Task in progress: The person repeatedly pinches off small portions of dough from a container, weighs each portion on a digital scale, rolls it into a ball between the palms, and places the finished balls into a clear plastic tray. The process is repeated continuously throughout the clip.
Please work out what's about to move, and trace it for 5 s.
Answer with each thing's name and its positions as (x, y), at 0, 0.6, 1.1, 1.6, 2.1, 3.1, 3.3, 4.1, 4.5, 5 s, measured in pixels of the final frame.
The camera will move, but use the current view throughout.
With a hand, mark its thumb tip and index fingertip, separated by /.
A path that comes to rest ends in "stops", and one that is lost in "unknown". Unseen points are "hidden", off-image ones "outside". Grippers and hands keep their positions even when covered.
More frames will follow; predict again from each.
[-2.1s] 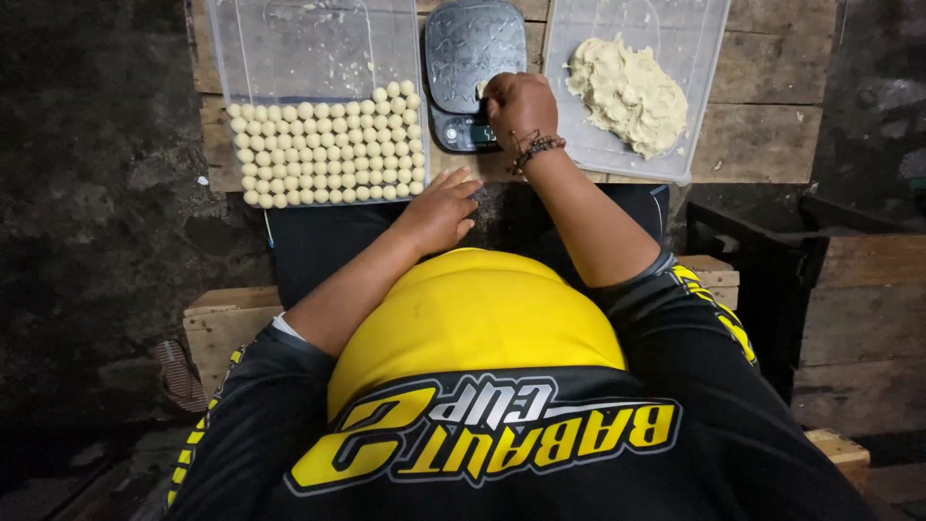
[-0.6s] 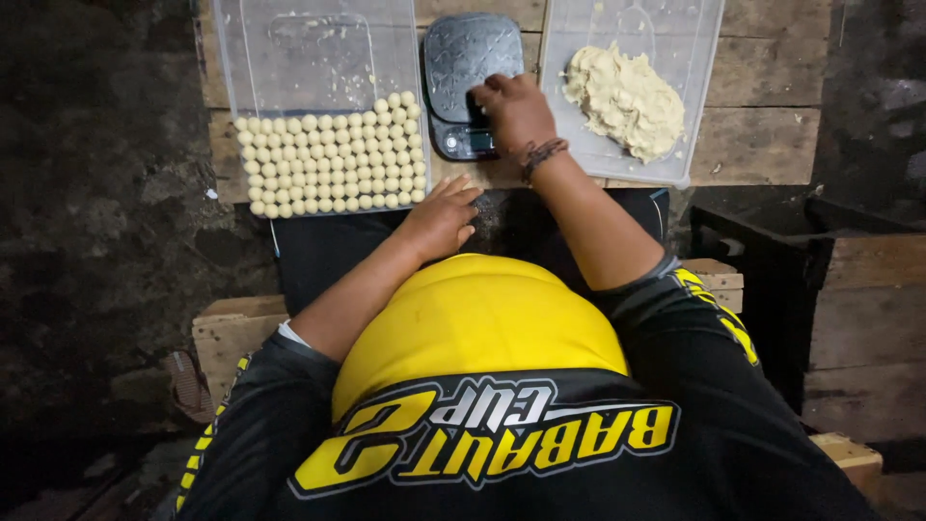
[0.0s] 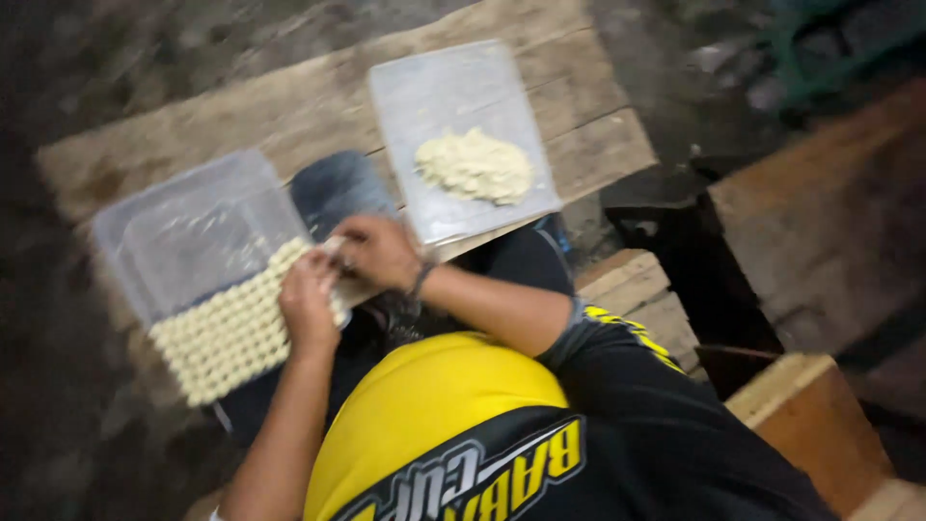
left hand: (314, 260)/(326, 248) (308, 249)/(318, 208) (383, 311)/(362, 207) (419, 301)/(385, 207) (393, 285)/(360, 195) (394, 274)/(360, 187) (464, 311)/(439, 223) (398, 261)/(339, 188) (379, 256)/(318, 185) (379, 257)/(376, 247)
right hand: (335, 249)/(329, 232) (349, 209)/(315, 185) (420, 289)/(373, 198) (396, 185)/(313, 168) (364, 215)/(313, 230) (373, 208)/(290, 228) (392, 208)/(292, 206) (385, 209)/(288, 208) (328, 257)/(287, 250) (387, 205)/(340, 221)

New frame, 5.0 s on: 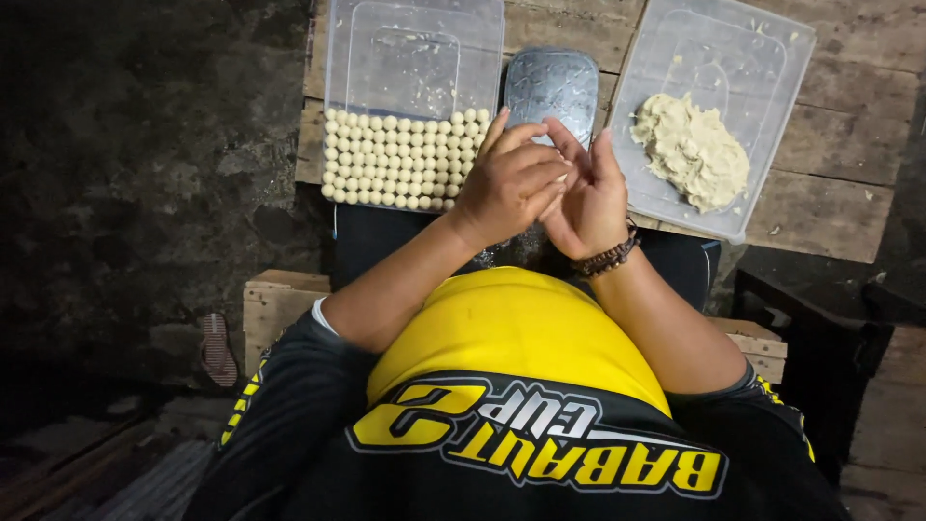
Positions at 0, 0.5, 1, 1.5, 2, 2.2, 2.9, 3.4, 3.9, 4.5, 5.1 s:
small dough ball: hidden hidden hidden hidden hidden hidden (700, 165) (657, 138) (551, 122) (573, 113) (578, 113)
left hand: (563, 179)/(568, 168) (444, 120)/(438, 111) (447, 121)/(444, 116) (504, 171)/(509, 149) (526, 245)/(539, 230) (519, 256)/(535, 242) (518, 257)/(529, 245) (522, 257)/(532, 242) (516, 258)/(525, 246) stops
right hand: (606, 134)/(545, 122) (638, 169)/(603, 168) (671, 189)/(656, 187) (694, 184)/(711, 172) (688, 164)/(690, 175) (705, 169)/(706, 155) (711, 162)/(704, 155) (650, 144)/(669, 131) (565, 121)/(554, 128) (592, 126)/(574, 109) (614, 127)/(617, 124)

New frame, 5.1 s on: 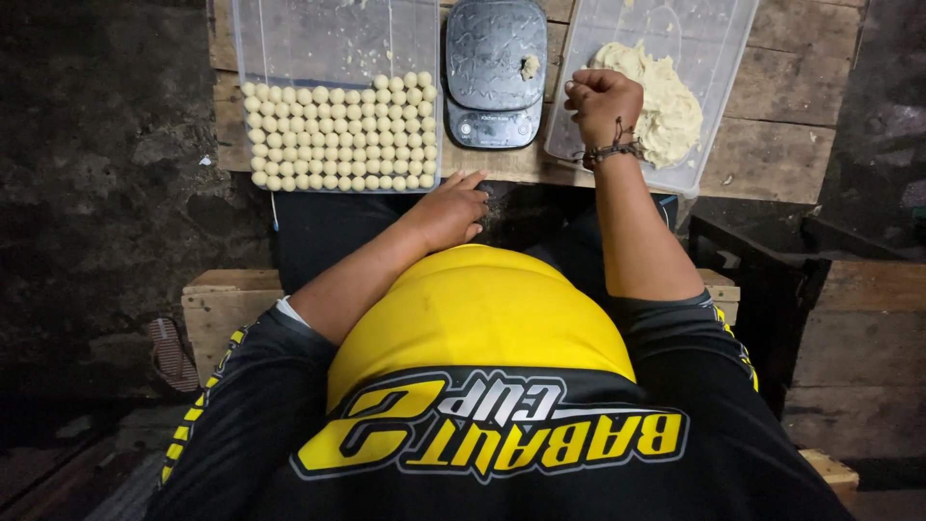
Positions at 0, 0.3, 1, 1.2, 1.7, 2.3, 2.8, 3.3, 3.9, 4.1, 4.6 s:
small dough ball: (530, 67) (530, 67) (530, 67) (530, 67) (530, 67) (528, 68) (530, 66) (530, 66) (530, 66) (529, 69) (506, 101)
left hand: (478, 231)/(481, 219) (479, 231)/(482, 220) (479, 232)/(484, 216) (479, 232)/(483, 217) (478, 231)/(481, 217) (477, 231)/(481, 218) (478, 230)/(483, 217) (477, 230)/(480, 218) (478, 230)/(482, 217) (478, 230)/(479, 219) (464, 144)/(472, 147)
right hand: (568, 82)/(571, 78) (565, 71)/(562, 82) (633, 109)/(622, 105) (637, 84)/(640, 101) (630, 96)/(624, 95) (540, 66)/(533, 64) (546, 71)/(538, 57) (556, 67)/(555, 65) (553, 70)/(548, 53) (536, 77)/(522, 47) (500, 105)/(511, 93)

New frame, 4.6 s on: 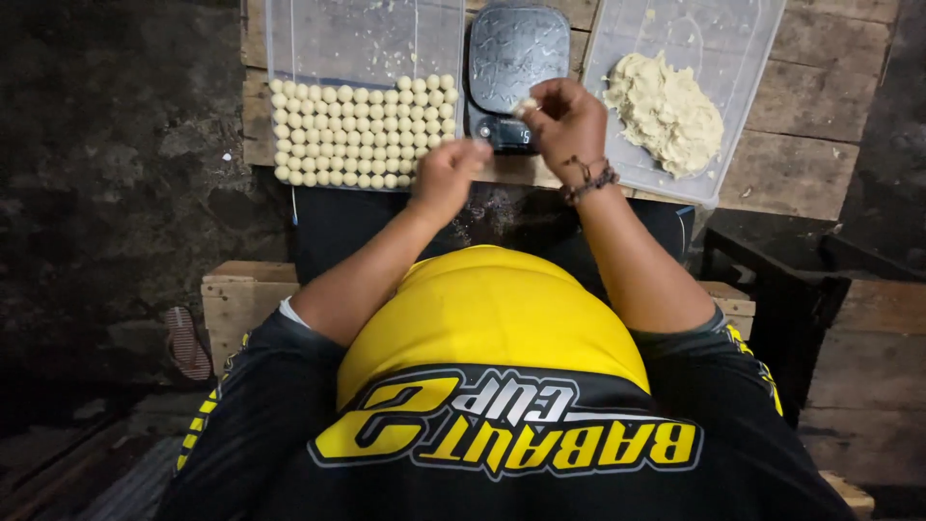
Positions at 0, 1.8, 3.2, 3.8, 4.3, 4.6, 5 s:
small dough ball: (525, 107) (547, 161) hidden hidden hidden hidden hidden
left hand: (482, 147)/(489, 151) (579, 198)/(615, 40) (589, 245)/(613, 130) (604, 171)/(611, 37) (614, 164)/(617, 50) (609, 170)/(624, 51) (588, 153)/(581, 35)
right hand: (520, 111)/(530, 99) (609, 97)/(532, 40) (629, 148)/(602, 118) (690, 135)/(625, 53) (645, 98)/(530, 40) (611, 172)/(621, 83) (560, 137)/(547, 63)

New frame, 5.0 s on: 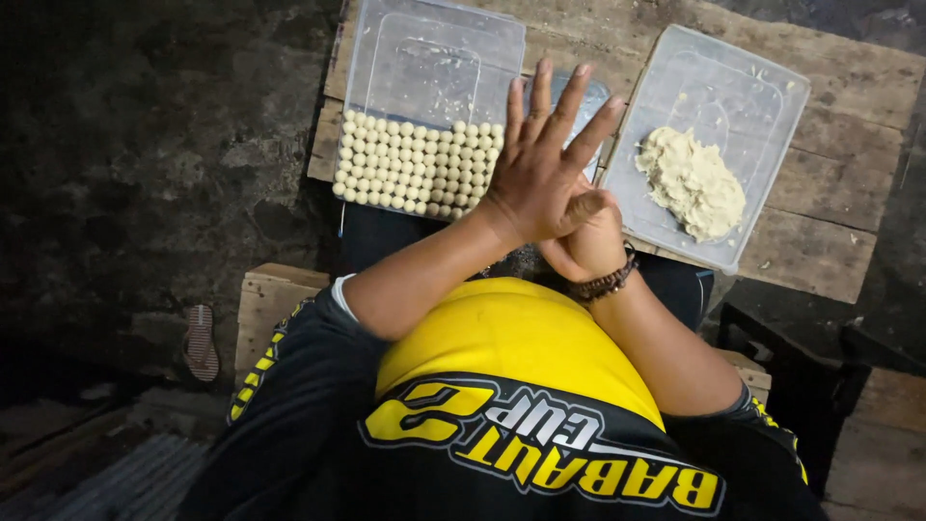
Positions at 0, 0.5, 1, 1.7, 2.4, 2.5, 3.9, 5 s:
small dough piece: hidden hidden hidden hidden hidden hidden (641, 165) (561, 132)
left hand: (613, 202)/(616, 103) (575, 191)/(576, 181) (446, 123)/(446, 123) (468, 140)/(465, 119) (523, 265)/(535, 253) (520, 266)/(530, 254) (520, 266)/(523, 256) (515, 269)/(520, 255)
right hand: (591, 181)/(586, 120) (621, 156)/(565, 135) (655, 188)/(628, 185) (723, 232)/(722, 231) (681, 222)/(690, 228) (687, 220)/(696, 221) (636, 172)/(639, 157) (617, 160)/(618, 167)

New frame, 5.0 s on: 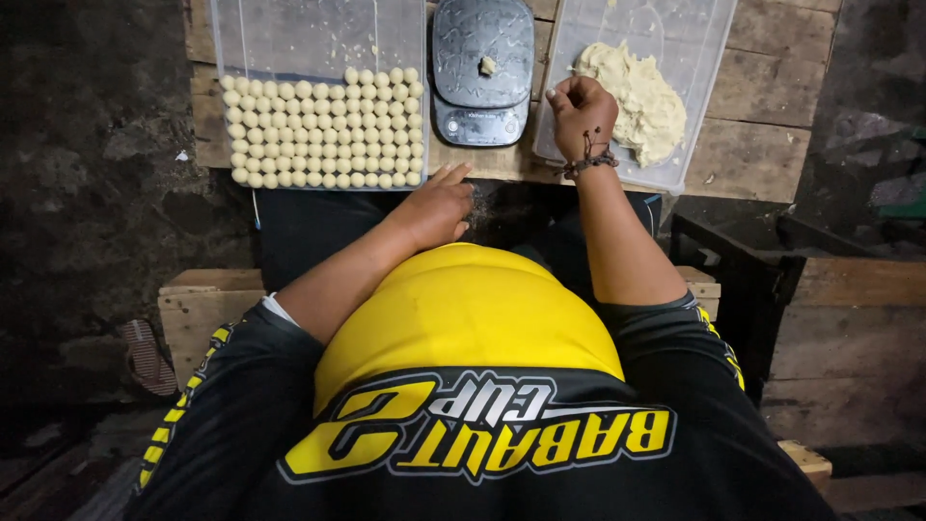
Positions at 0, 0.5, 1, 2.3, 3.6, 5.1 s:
small dough piece: (488, 65) (488, 65) (490, 68) (487, 67) (487, 67) (438, 122)
left hand: (464, 227)/(468, 210) (465, 227)/(469, 209) (462, 226)/(461, 216) (466, 228)/(466, 210) (463, 227)/(464, 213) (420, 57)/(451, 46)
right hand: (554, 89)/(556, 98) (541, 91)/(538, 86) (507, 74)/(503, 45) (534, 72)/(529, 59) (542, 63)/(539, 51) (433, 120)/(436, 97)

